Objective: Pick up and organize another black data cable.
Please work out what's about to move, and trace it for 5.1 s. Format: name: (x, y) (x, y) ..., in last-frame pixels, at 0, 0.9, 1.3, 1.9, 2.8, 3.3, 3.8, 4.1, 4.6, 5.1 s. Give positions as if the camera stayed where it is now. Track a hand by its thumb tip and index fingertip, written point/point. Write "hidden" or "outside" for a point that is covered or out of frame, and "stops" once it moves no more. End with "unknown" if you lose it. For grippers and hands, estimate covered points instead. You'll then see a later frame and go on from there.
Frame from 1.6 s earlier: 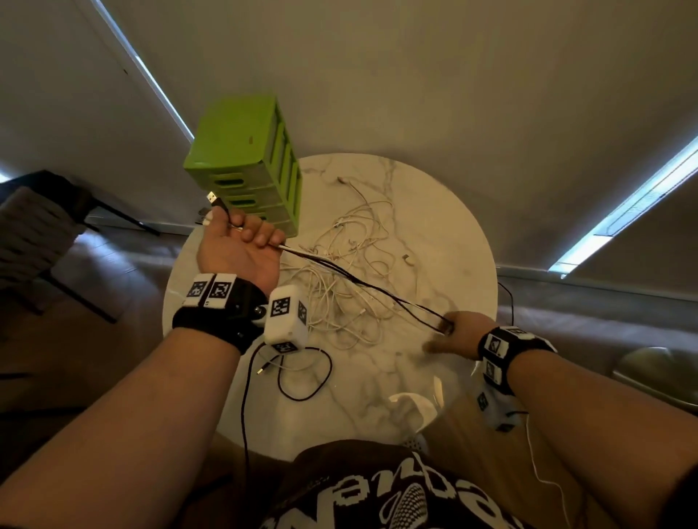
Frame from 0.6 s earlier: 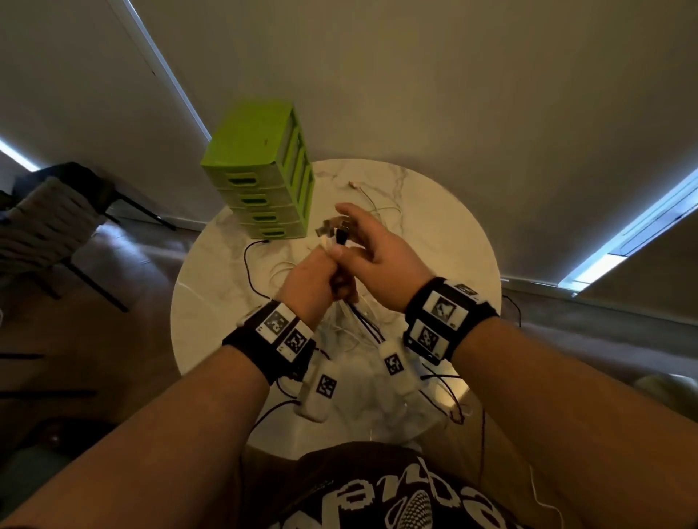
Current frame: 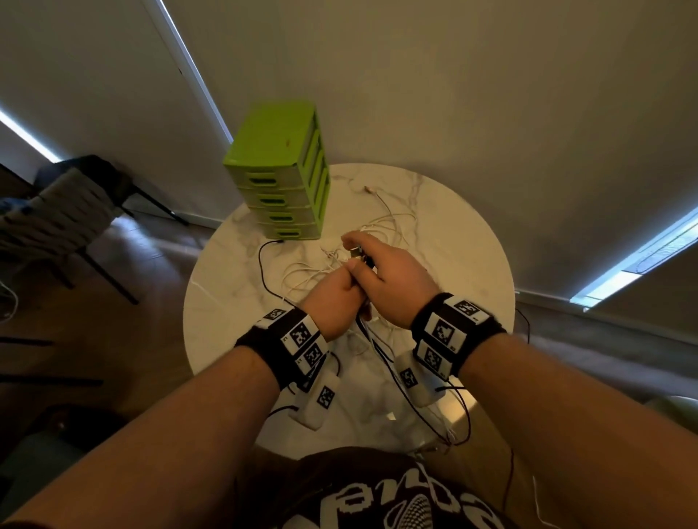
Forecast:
bundle of black and white cables: (369, 334) (316, 288) (280, 287) (235, 325) (236, 341) (258, 327) (272, 310) (281, 307) (312, 321) (283, 312)
black data cable: (267, 289) (267, 289) (267, 289) (267, 289) (216, 263) (246, 222) (258, 176) (234, 194) (277, 215) (252, 244)
left hand: (371, 279)/(380, 277) (245, 221)/(245, 231) (209, 213)/(199, 226) (228, 260)/(211, 264) (229, 268)/(214, 280) (245, 251)/(235, 259) (257, 240)/(248, 243) (280, 239)/(282, 247) (304, 237)/(311, 254) (193, 203)/(199, 212)
right hand: (352, 259)/(343, 235) (433, 316)/(433, 324) (361, 333)/(384, 353) (274, 272)/(269, 274) (287, 281)/(294, 277) (306, 185)/(299, 191) (293, 199)/(292, 217) (286, 233)/(279, 247) (307, 236)/(315, 282) (387, 300)/(389, 312)

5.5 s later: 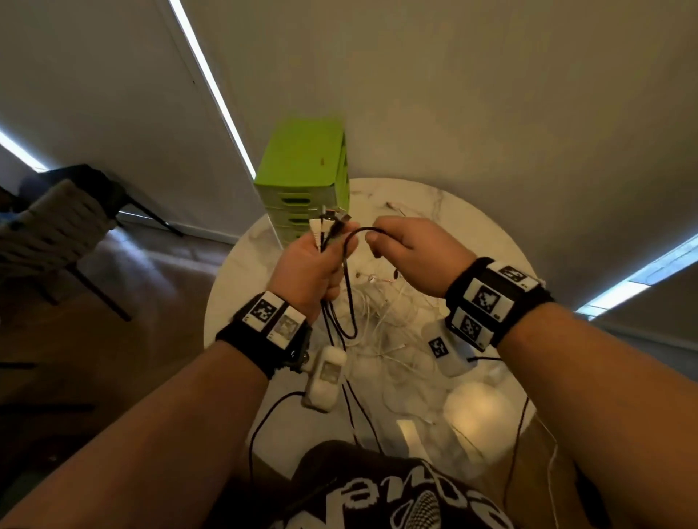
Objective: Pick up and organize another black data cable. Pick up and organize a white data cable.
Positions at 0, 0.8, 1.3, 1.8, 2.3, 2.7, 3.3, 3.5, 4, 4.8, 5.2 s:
bundle of black and white cables: (334, 327) (366, 331) (394, 334) (392, 321) (368, 312) (366, 312) (383, 313) (386, 334) (417, 361) (405, 314) (398, 315)
black data cable: (354, 232) (421, 295) (440, 351) hidden hidden hidden hidden hidden hidden hidden hidden
left hand: (355, 232)/(352, 233) (342, 228)/(354, 227) (412, 252)/(403, 264) (346, 250)/(342, 263) (275, 238)/(274, 250) (277, 236)/(277, 249) (324, 238)/(320, 251) (345, 264)/(344, 277) (410, 280)/(417, 280) (375, 252)/(388, 263) (337, 241)/(343, 254)
right hand: (368, 232)/(378, 255) (487, 324)/(486, 330) (417, 333)/(387, 291) (470, 344)/(470, 355) (452, 390)/(477, 415) (463, 391)/(480, 360) (414, 361)/(434, 384) (415, 371)/(423, 350) (403, 269)/(380, 243) (409, 343)/(404, 350) (483, 331)/(483, 344)

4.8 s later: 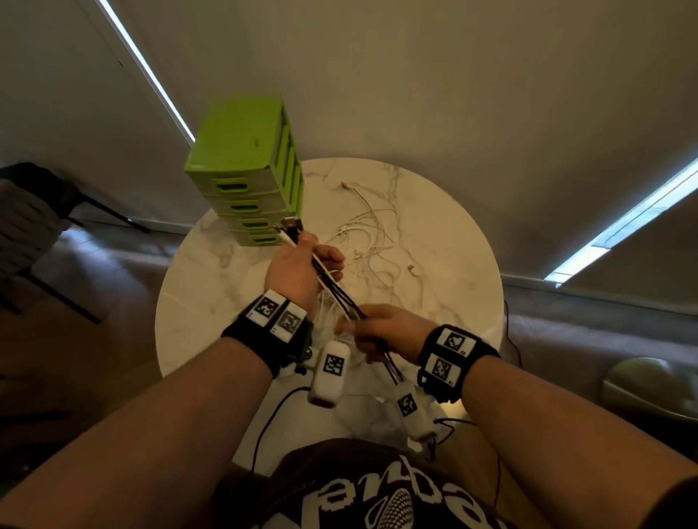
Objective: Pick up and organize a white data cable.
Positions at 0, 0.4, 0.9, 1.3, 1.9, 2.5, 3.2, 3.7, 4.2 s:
bundle of black and white cables: (340, 297) (341, 299) (308, 304) (292, 303) (291, 303) (299, 308) (313, 308) (326, 315) (327, 320)
white cable with pink plug: (371, 209) (371, 209) (371, 209) (371, 209) (371, 209) (349, 215) (374, 201) (319, 249) (365, 292)
left hand: (306, 235)/(320, 246) (266, 226)/(270, 239) (235, 211)/(231, 222) (227, 222)/(220, 232) (243, 231)/(241, 237) (254, 238)/(249, 244) (271, 235)/(271, 236) (278, 232)/(284, 235) (307, 239)/(315, 236)
right hand: (344, 327)/(341, 334) (433, 307)/(435, 320) (365, 335)/(369, 368) (343, 332)/(343, 323) (350, 219)/(364, 217) (346, 214)/(347, 216) (350, 133)/(332, 130) (317, 251)/(315, 256) (321, 219)/(317, 203)

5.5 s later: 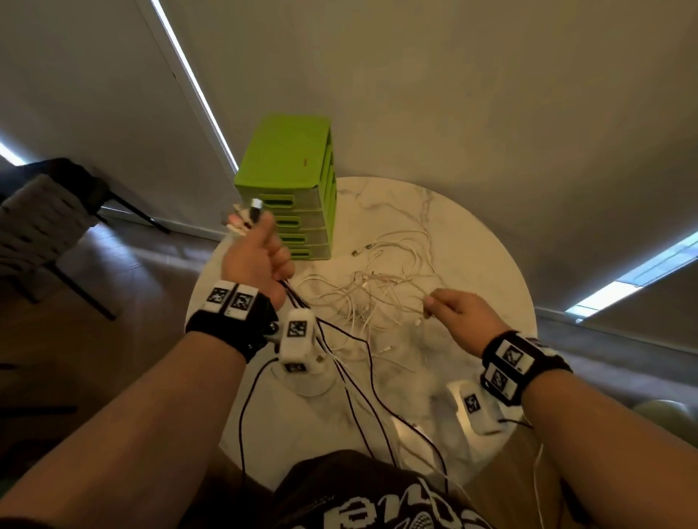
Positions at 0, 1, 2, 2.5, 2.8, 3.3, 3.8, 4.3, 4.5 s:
bundle of black and white cables: (333, 351) (355, 352) (406, 321) (398, 305) (398, 302) (404, 307) (391, 303) (382, 299) (377, 306)
white cable with pink plug: (404, 284) (409, 202) hidden hidden hidden hidden hidden hidden hidden
left hand: (270, 217)/(267, 233) (306, 215)/(310, 229) (385, 220)/(388, 240) (336, 214)/(343, 232) (318, 204)/(325, 221) (346, 217)/(349, 236) (303, 210)/(307, 230) (273, 212)/(278, 228) (291, 219)/(294, 237)
right hand: (426, 298)/(428, 320) (485, 202)/(466, 193) (392, 366)/(403, 373) (457, 338)/(463, 352) (455, 386)/(478, 412) (404, 329)/(413, 279) (454, 365)/(472, 382) (477, 373)/(495, 387) (440, 381)/(456, 359)

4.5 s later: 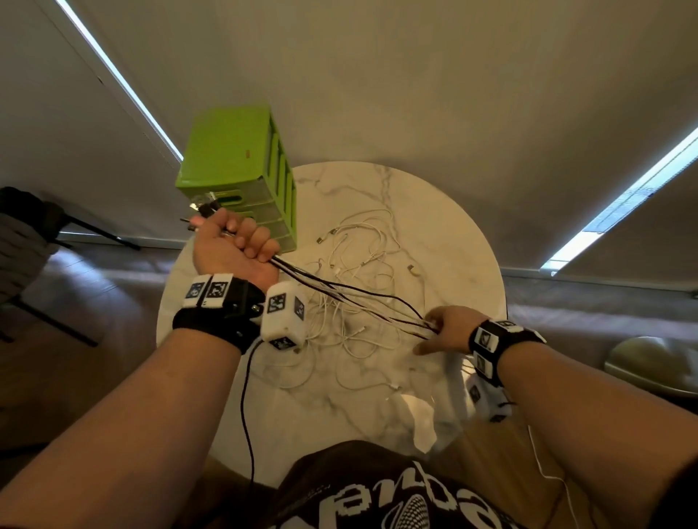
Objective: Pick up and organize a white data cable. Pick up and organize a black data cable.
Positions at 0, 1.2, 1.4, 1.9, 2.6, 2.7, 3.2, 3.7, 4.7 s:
bundle of black and white cables: (336, 288) (356, 306) (341, 298) (337, 321) (306, 322) (307, 323) (317, 326) (297, 317) (277, 326)
white data cable: (420, 281) (420, 281) (420, 281) (420, 281) (420, 281) (420, 281) (394, 278) (286, 250) (303, 295)
left hand: (230, 214)/(233, 231) (335, 248)/(344, 248) (292, 229)/(299, 241) (269, 287)/(273, 281) (223, 261)/(223, 262) (228, 261)/(227, 261) (250, 261)/(259, 257) (262, 257)/(268, 257) (183, 248)/(185, 254)
right hand: (411, 352)/(427, 329) (336, 255)/(352, 202) (350, 344)/(352, 344) (413, 302)/(417, 313) (384, 307)/(392, 320) (395, 295)/(408, 300) (399, 281)/(394, 277) (285, 258)/(283, 250) (346, 307)/(349, 319)

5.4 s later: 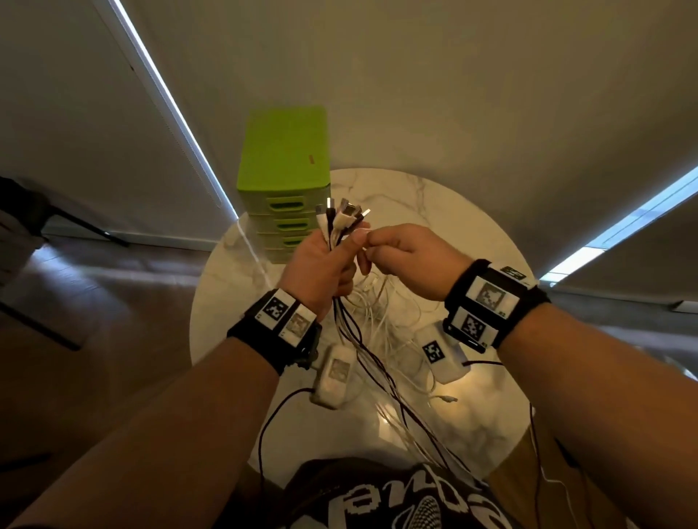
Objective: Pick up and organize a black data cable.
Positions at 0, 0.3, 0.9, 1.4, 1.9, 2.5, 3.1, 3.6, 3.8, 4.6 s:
bundle of black and white cables: (365, 351) (361, 336) (344, 349) (362, 353) (447, 375) (506, 390) (486, 337) (479, 382) (479, 371) (476, 337)
white data cable: (369, 267) (355, 254) (379, 155) (375, 269) (475, 320) (513, 375) hidden hidden hidden hidden
left hand: (359, 233)/(365, 229) (314, 237)/(302, 232) (269, 240)/(264, 250) (308, 252)/(297, 253) (447, 297)/(440, 298) (483, 287)/(494, 311) (447, 261)/(458, 288) (451, 285)/(461, 310) (454, 291)/(463, 316) (398, 245)/(416, 271)
right hand: (370, 252)/(367, 271) (374, 273)/(370, 289) (404, 180)/(387, 189) (480, 240)/(462, 242) (471, 331)/(459, 312) (514, 357)/(480, 309) (534, 341)/(524, 341) (493, 413)/(482, 397) (507, 380)/(508, 350) (517, 389)/(529, 390)

